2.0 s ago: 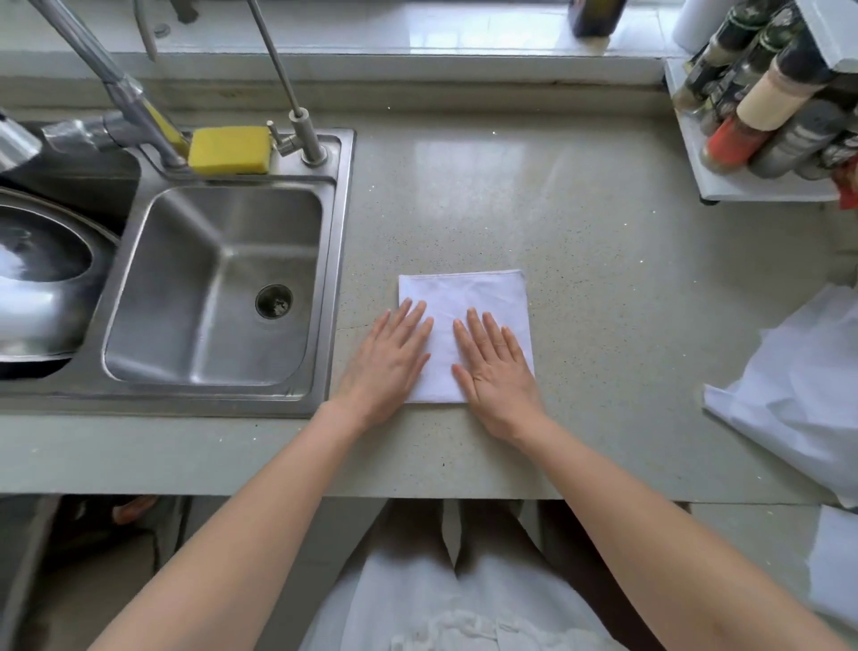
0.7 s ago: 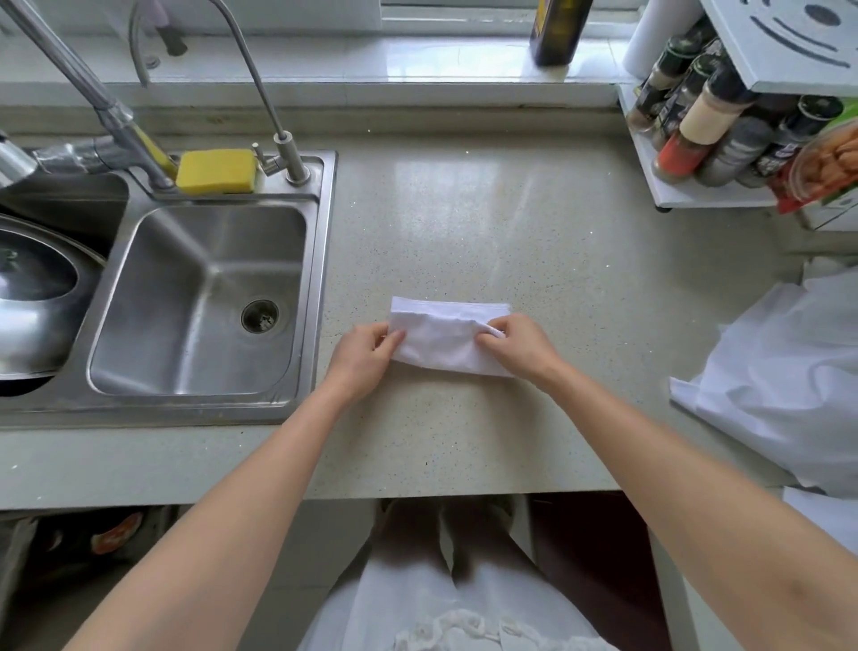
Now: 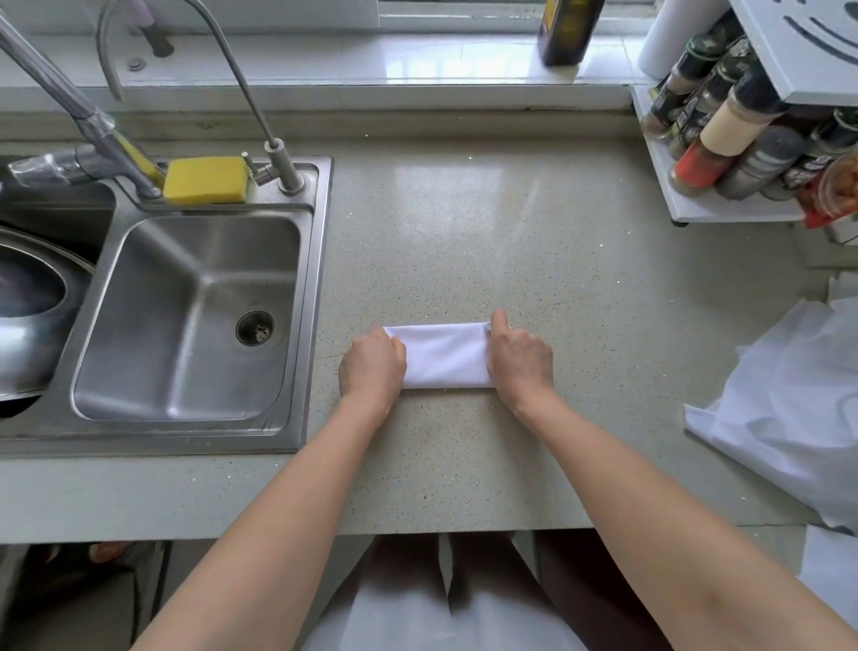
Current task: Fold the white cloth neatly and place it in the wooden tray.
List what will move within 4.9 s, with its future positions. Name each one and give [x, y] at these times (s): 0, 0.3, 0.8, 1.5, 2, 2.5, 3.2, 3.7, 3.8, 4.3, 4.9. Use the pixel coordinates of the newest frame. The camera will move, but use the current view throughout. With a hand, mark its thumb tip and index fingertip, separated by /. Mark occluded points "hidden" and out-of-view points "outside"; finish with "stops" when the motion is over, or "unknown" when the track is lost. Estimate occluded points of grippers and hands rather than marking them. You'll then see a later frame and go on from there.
white cloth: [442, 356] [443, 353] [451, 351] [448, 359] [400, 353] outside hidden hidden hidden outside hidden
left hand: [388, 334]/[377, 344] [387, 332]/[373, 334] [434, 354]/[423, 310] [408, 352]/[401, 323] [358, 359]/[347, 361] outside unknown
right hand: [505, 333]/[500, 328] [494, 322]/[501, 323] [500, 329]/[508, 324] [500, 340]/[500, 323] [445, 333]/[457, 326] outside outside outside outside outside outside

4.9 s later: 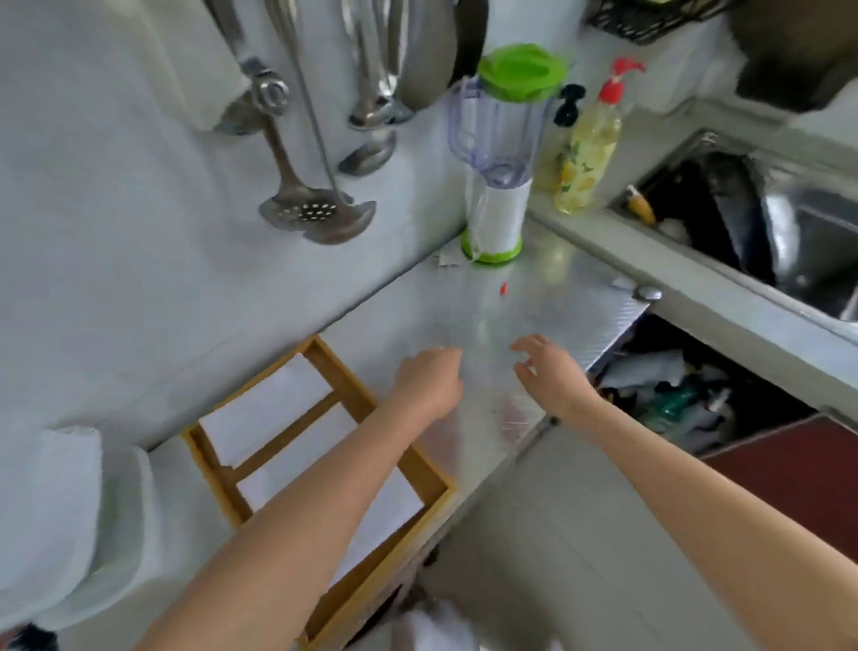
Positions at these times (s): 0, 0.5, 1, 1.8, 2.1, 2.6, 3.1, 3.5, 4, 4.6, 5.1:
left hand: [454, 371]/[451, 360] outside outside outside unknown
right hand: [519, 365]/[511, 349] outside outside unknown

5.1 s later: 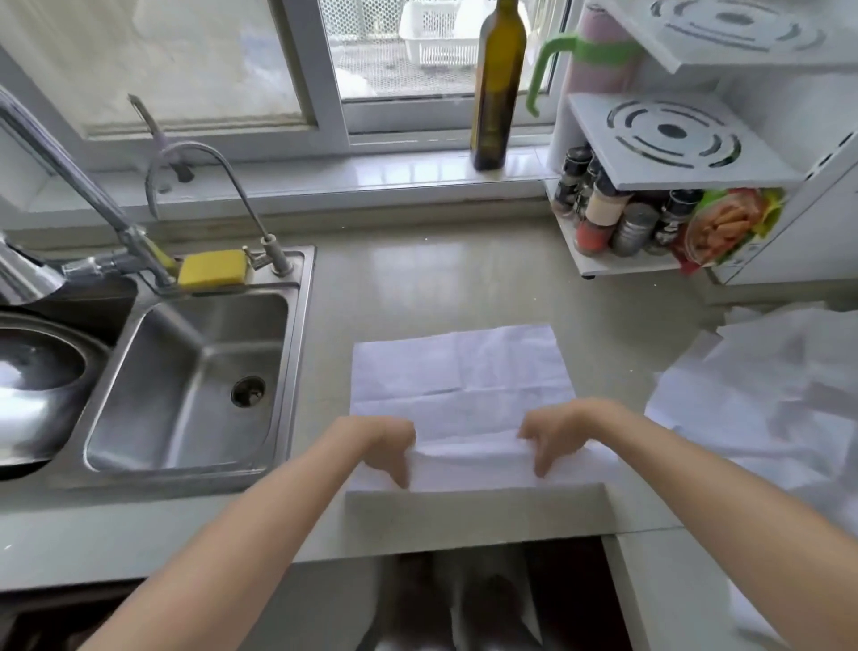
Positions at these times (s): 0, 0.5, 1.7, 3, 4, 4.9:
white cloth: [466, 409] [461, 449] [449, 446] [452, 434] [459, 403] [464, 407]
left hand: [406, 482]/[390, 464] [409, 414]/[383, 421] [379, 392]/[377, 391] [414, 418]/[410, 396] [455, 420]/[425, 388] [379, 425]/[405, 415]
right hand: [537, 470]/[534, 462] [510, 393]/[513, 395] [478, 375]/[475, 378] [450, 430]/[449, 395] [502, 430]/[503, 390] [411, 484]/[400, 481]

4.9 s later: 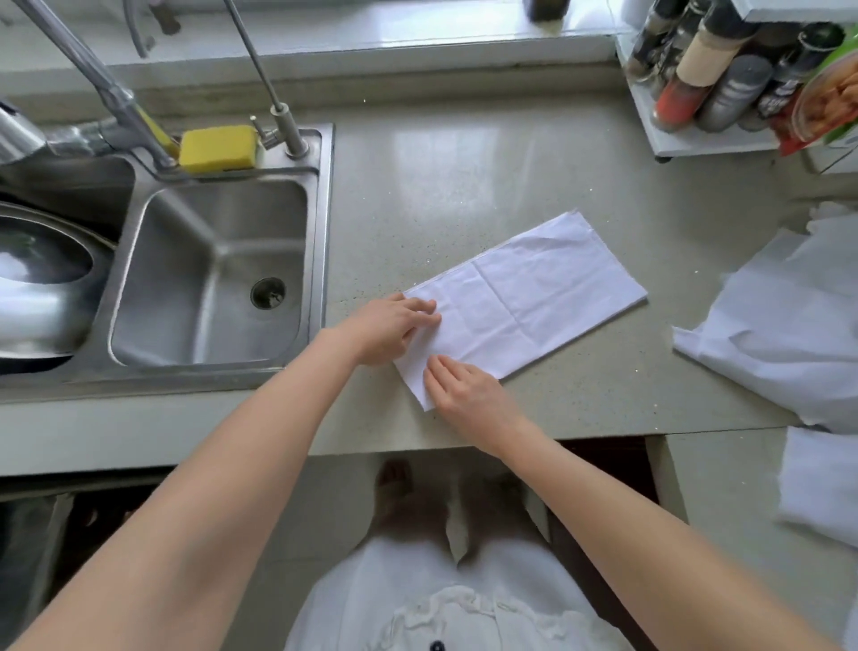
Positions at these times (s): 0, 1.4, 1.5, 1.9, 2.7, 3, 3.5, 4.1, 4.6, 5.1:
white cloth: [509, 306] [506, 336] [505, 338] [503, 337] [504, 337] [504, 338] [516, 328] [513, 307] stops
left hand: [416, 323]/[443, 314] [469, 282]/[463, 289] [470, 279]/[463, 295] [470, 277]/[454, 289] [473, 274]/[459, 285] [474, 272]/[457, 282] [484, 278]/[472, 261] [505, 321]/[512, 289] [498, 364]/[506, 291] [484, 370]/[516, 299]
right hand: [450, 383]/[437, 380] [587, 323]/[582, 332] [590, 321]/[586, 328] [592, 315]/[589, 317] [591, 317]/[592, 312] [601, 313]/[599, 309] [589, 290]/[581, 294] [519, 348]/[531, 311] [539, 378]/[552, 330] [569, 378]/[558, 352]

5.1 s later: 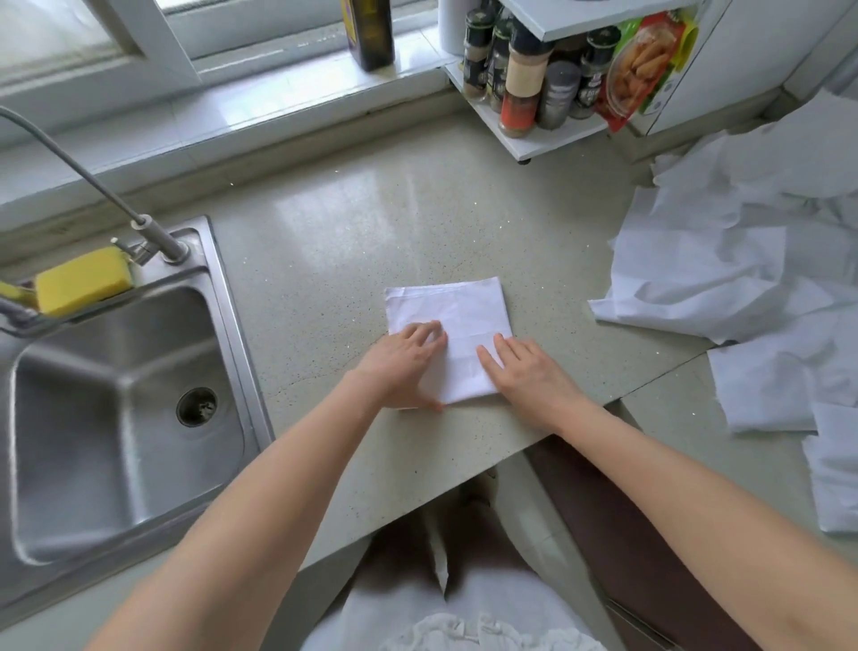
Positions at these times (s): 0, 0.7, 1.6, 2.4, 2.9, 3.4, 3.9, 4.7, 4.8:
white cloth: [450, 338] [449, 308] [446, 304] [445, 305] [453, 290] [49, 626] hidden hidden hidden
left hand: [446, 403]/[448, 325] [390, 293]/[390, 314] [390, 291]/[386, 307] [415, 313]/[402, 280] [407, 292]/[404, 296] [37, 600]/[28, 609] unknown
right hand: [523, 379]/[503, 357] [498, 288]/[503, 312] [485, 286]/[495, 269] [481, 313]/[483, 274] [486, 279]/[484, 282] [159, 463]/[177, 457] outside unknown

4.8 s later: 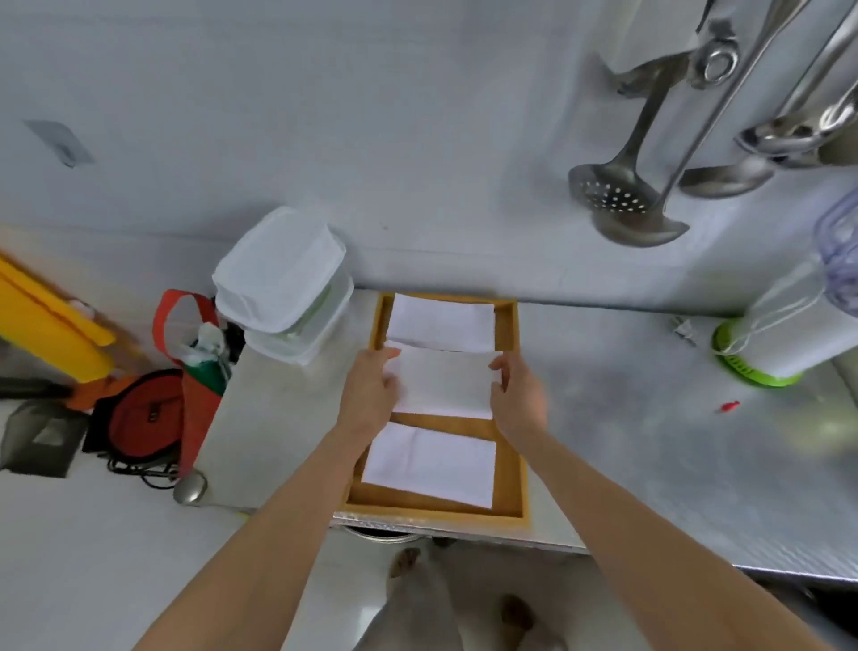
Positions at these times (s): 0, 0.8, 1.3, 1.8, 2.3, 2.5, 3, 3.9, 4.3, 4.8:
white cloth: [442, 381] [426, 367] [448, 428] hidden hidden hidden hidden hidden hidden hidden
left hand: [385, 377]/[395, 350] [417, 374]/[424, 369] outside unknown
right hand: [506, 384]/[494, 366] [499, 386]/[501, 370] outside unknown

